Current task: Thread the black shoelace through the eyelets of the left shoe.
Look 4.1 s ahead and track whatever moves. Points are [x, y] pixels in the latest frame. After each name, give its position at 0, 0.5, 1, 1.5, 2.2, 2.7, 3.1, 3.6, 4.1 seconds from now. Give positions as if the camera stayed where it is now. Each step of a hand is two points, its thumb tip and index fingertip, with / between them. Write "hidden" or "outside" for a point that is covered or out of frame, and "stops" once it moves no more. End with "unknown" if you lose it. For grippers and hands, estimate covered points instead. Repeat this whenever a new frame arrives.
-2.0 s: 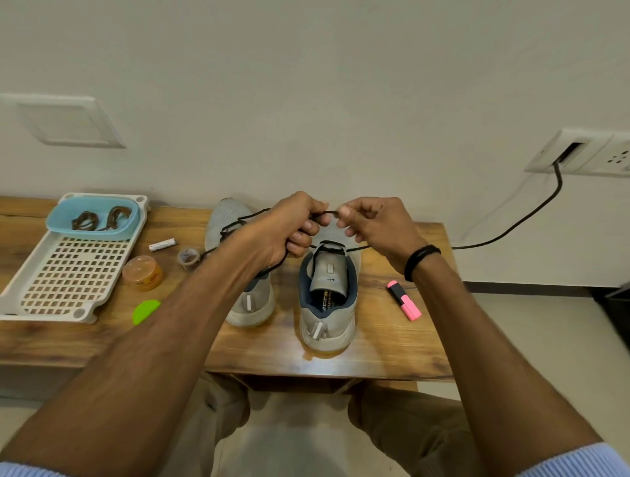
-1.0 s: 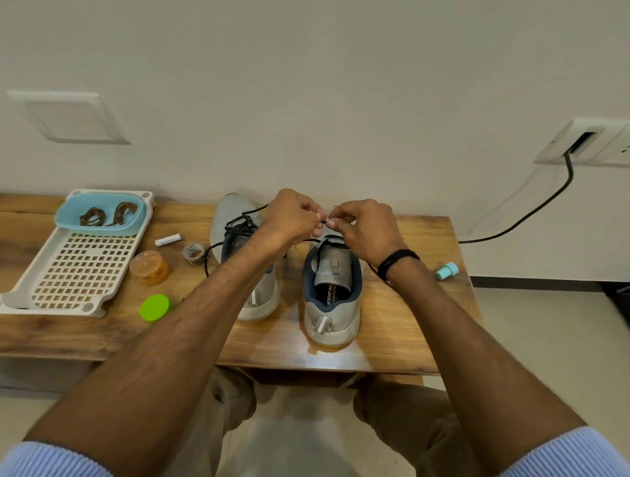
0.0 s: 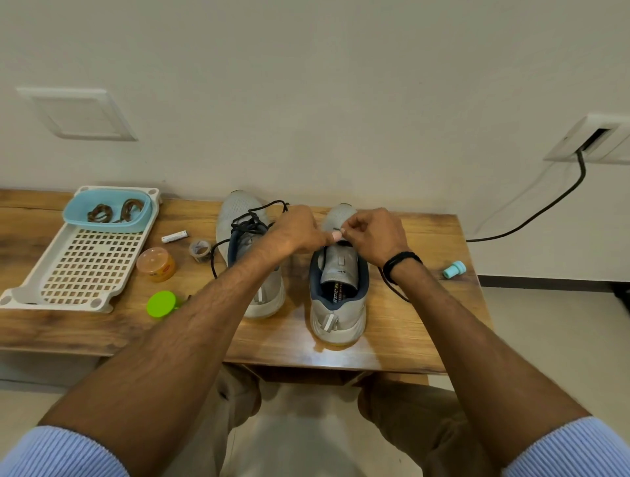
left hand: [338, 235]/[318, 241] [311, 240]/[312, 236] [318, 248]/[312, 243] [313, 246]/[318, 241] [311, 243]/[319, 245] [313, 245]/[306, 237] [318, 246]/[312, 240] [329, 238]/[320, 245] [307, 234]/[303, 239]
right hand: [342, 227]/[342, 229] [339, 238]/[335, 240] [335, 237]/[333, 243] [334, 241]/[335, 254] [331, 241]/[331, 250] [335, 244]/[335, 249] [332, 244]/[330, 251] [337, 238]/[340, 241] [320, 253]/[328, 264]

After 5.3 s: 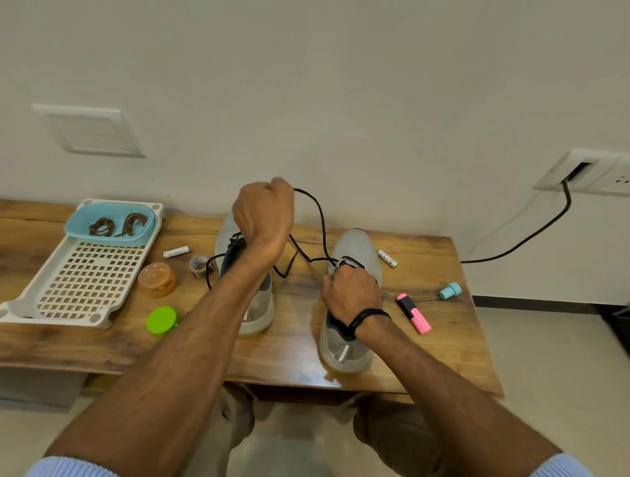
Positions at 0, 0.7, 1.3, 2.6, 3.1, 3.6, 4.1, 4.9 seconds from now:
black shoelace: [326, 251] [336, 258] [346, 263] [349, 245] [354, 266] [358, 250] [363, 248] [366, 268]
left hand: [282, 195]/[285, 206] [305, 228]/[299, 235] [311, 267]/[303, 272] [318, 227]/[328, 224] [368, 223]/[363, 240] [357, 232]/[362, 213] [368, 249]/[373, 240] [357, 264]/[362, 267]
right hand: [331, 269]/[339, 286] [342, 266]/[345, 278] [370, 251]/[378, 268] [368, 221]/[362, 224] [373, 227]/[369, 235] [371, 251]/[370, 251] [374, 240]/[379, 242] [371, 275]/[371, 277]

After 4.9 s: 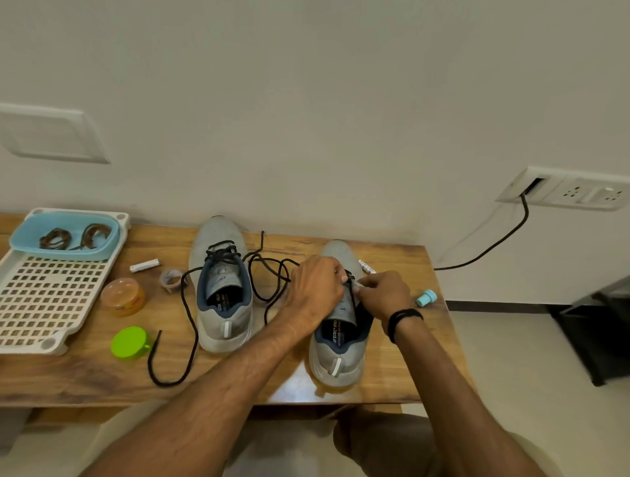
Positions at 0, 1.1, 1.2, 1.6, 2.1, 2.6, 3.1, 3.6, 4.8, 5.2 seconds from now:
black shoelace: [348, 279] [298, 250] [299, 250] [305, 249] [285, 258] [287, 256] [332, 279] [350, 279] [353, 279] [356, 279]
left hand: [339, 275]/[345, 278] [361, 288]/[344, 279] [360, 286]/[343, 279] [353, 291]/[342, 288] [345, 290]/[336, 290] [345, 287]/[346, 297] [373, 317]/[348, 314] [362, 316]/[350, 334] [360, 313]/[349, 331] [358, 309]/[343, 324]
right hand: [353, 286]/[353, 288] [358, 289]/[351, 282] [357, 287]/[349, 283] [352, 289]/[346, 284] [356, 287]/[357, 291] [344, 285]/[354, 294] [349, 280]/[359, 290] [428, 248]/[418, 254] [401, 239]/[401, 261] [397, 256]/[392, 259]

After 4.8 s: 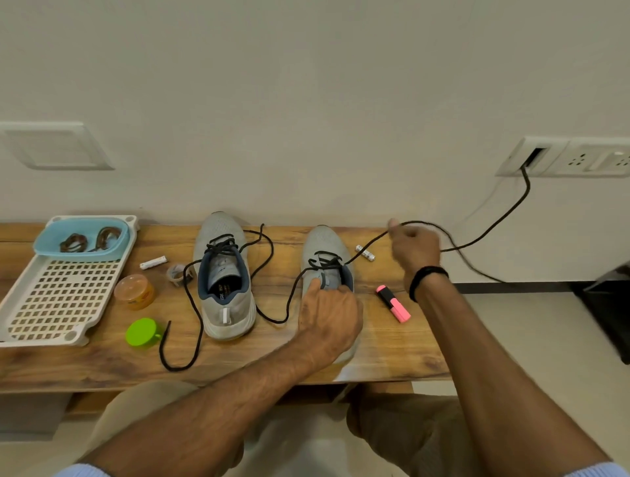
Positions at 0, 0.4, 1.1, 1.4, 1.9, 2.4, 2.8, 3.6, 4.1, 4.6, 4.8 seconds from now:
black shoelace: [346, 263] [350, 263] [345, 262] [339, 259] [333, 260] [325, 260] stops
left hand: [353, 294]/[343, 312] [351, 291]/[338, 306] [320, 233]/[317, 208] [329, 230]/[314, 202] [338, 220]/[342, 243] [305, 266]/[301, 277] [301, 254]/[293, 269] [313, 233]/[316, 243] [324, 220]/[323, 232] [328, 227]/[330, 222] [331, 219]/[322, 207]
right hand: [391, 220]/[391, 241] [390, 237]/[386, 241] [347, 225]/[339, 238] [354, 221]/[347, 233] [346, 231]/[343, 212] [336, 272]/[358, 258] [339, 278]/[353, 273] [378, 211]/[375, 229] [350, 227]/[347, 230] [339, 231]/[333, 227] [331, 230]/[325, 222]

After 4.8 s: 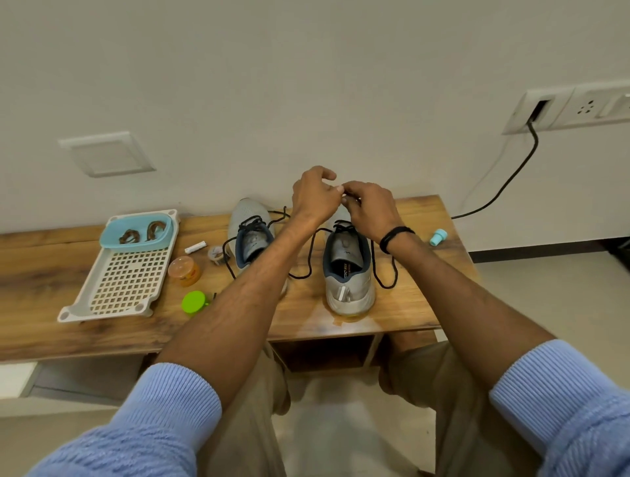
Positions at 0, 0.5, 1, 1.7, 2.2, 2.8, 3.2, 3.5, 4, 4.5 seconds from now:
black shoelace: [344, 225] [345, 224] [334, 234] [338, 222] [339, 225] [340, 222] [340, 225] [342, 222] stops
left hand: [344, 187]/[335, 178] [337, 189]/[330, 184] [324, 240]/[319, 243] [317, 237]/[317, 238] [314, 242]/[318, 238] [315, 238]/[314, 234] [316, 237]/[314, 233] [316, 240]/[313, 232] [320, 232]/[325, 232] [333, 236]/[329, 239]
right hand: [345, 197]/[339, 191] [341, 194]/[339, 195] [339, 229]/[336, 228] [337, 231]/[334, 221] [334, 233]/[341, 225] [334, 232]/[338, 219] [333, 231]/[344, 215] [334, 229]/[345, 216] [354, 211]/[354, 209] [330, 241]/[337, 248]

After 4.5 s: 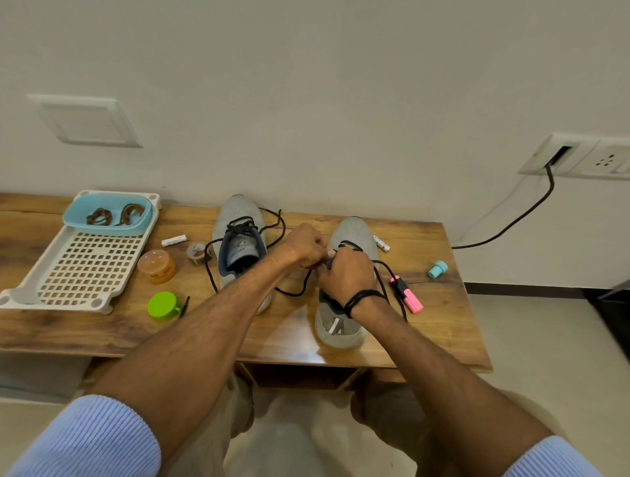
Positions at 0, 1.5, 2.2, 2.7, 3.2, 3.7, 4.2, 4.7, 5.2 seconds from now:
grey sneaker with blue lining: [345, 282] [354, 280] [359, 283] stops
black shoelace: [345, 245] [334, 245] [350, 245] [351, 249] [348, 250] [332, 248] [350, 229] [359, 249] [360, 249]
left hand: [330, 253]/[325, 257] [266, 194]/[270, 191] [328, 234]/[330, 248] [337, 242]/[335, 243] [327, 247]/[317, 254] [333, 215]/[351, 213] [329, 210]/[313, 197] [368, 232]/[368, 223] [359, 232]/[361, 229]
right hand: [327, 260]/[333, 269] [335, 257]/[341, 267] [351, 251]/[375, 260] [357, 259]/[374, 256] [366, 260]/[381, 252] [358, 206]/[341, 220] [384, 215]/[373, 221] [366, 223]/[367, 233] [362, 220]/[370, 232]

